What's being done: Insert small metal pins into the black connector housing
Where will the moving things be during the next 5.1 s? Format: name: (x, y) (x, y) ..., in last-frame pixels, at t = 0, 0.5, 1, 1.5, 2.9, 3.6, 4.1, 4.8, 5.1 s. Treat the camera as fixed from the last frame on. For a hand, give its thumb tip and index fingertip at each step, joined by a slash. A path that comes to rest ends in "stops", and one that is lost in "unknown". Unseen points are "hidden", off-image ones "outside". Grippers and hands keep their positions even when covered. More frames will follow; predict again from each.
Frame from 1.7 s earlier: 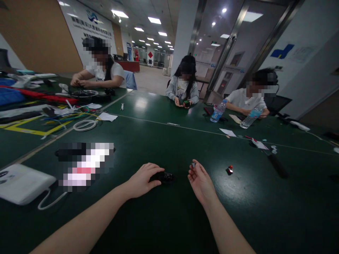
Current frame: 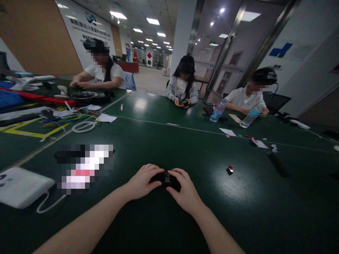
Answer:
left hand: (160, 183)/(166, 172) (160, 182)/(165, 171) (160, 180)/(166, 170) (160, 179)/(165, 171) (159, 179)/(161, 178) (159, 179)/(160, 179) (159, 179)/(164, 172) stops
right hand: (170, 189)/(168, 172) (172, 187)/(168, 173) (172, 185)/(168, 174) (172, 183)/(168, 174) (173, 181)/(169, 173) (174, 180)/(169, 174) (171, 180)/(167, 173) (172, 179)/(168, 172) (174, 176)/(172, 168)

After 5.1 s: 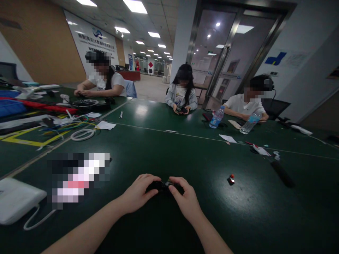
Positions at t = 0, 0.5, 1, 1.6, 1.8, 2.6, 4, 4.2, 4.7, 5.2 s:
small silver metal pin insert: (168, 183) (175, 179) (179, 176) (180, 175) (181, 175) (181, 176) (182, 175) (179, 177) (173, 181) (165, 187)
right hand: (172, 187)/(169, 178) (177, 182)/(174, 174) (180, 178)/(179, 171) (182, 177)/(182, 170) (182, 177)/(181, 171) (185, 177)/(182, 170) (183, 178)/(184, 170) (181, 179)/(180, 173) (174, 184)/(174, 176) (167, 191)/(165, 186)

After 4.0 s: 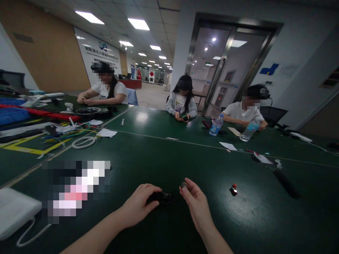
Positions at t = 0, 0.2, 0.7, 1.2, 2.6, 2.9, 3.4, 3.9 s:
small silver metal pin insert: (184, 185) (181, 187) (175, 191) (166, 198) stops
right hand: (184, 188)/(185, 179) (182, 189)/(181, 182) (175, 194)/(175, 185) (168, 202)/(166, 196) (172, 207)/(168, 192) (171, 204)/(168, 191) stops

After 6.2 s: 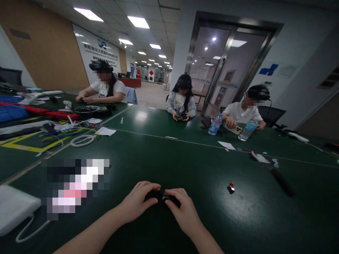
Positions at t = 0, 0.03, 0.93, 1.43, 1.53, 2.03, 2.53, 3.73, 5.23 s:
small silver metal pin insert: (165, 198) (165, 198) (179, 185) (185, 181) (186, 181) (187, 182) (187, 181) (187, 180) (190, 179)
right hand: (169, 202)/(165, 192) (169, 202)/(165, 192) (180, 188)/(180, 180) (188, 184)/(188, 177) (189, 184)/(188, 177) (190, 183)/(189, 178) (189, 184)/(190, 177) (190, 182)/(191, 177) (192, 181)/(191, 177)

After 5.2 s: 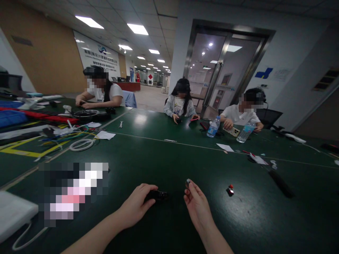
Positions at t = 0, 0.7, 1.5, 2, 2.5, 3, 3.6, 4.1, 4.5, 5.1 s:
small silver metal pin insert: (188, 182) (187, 182) (187, 182) (187, 182) (185, 182) (173, 192) (163, 201) stops
right hand: (190, 183)/(189, 180) (190, 184)/(189, 180) (189, 183)/(188, 180) (189, 184)/(188, 181) (187, 186)/(187, 181) (175, 194)/(173, 189) (168, 205)/(162, 199) (167, 206)/(161, 198) (168, 203)/(162, 201) (173, 200)/(164, 198)

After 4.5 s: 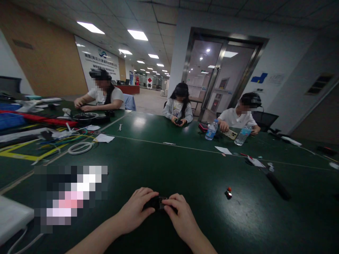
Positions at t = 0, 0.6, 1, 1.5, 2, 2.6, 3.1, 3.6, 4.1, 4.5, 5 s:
right hand: (167, 207)/(161, 204) (172, 203)/(163, 201) (172, 204)/(162, 199) (173, 204)/(163, 200) (172, 203)/(162, 199) (172, 204)/(163, 199) (169, 204)/(164, 198) (166, 211)/(162, 198) (166, 213)/(161, 204) stops

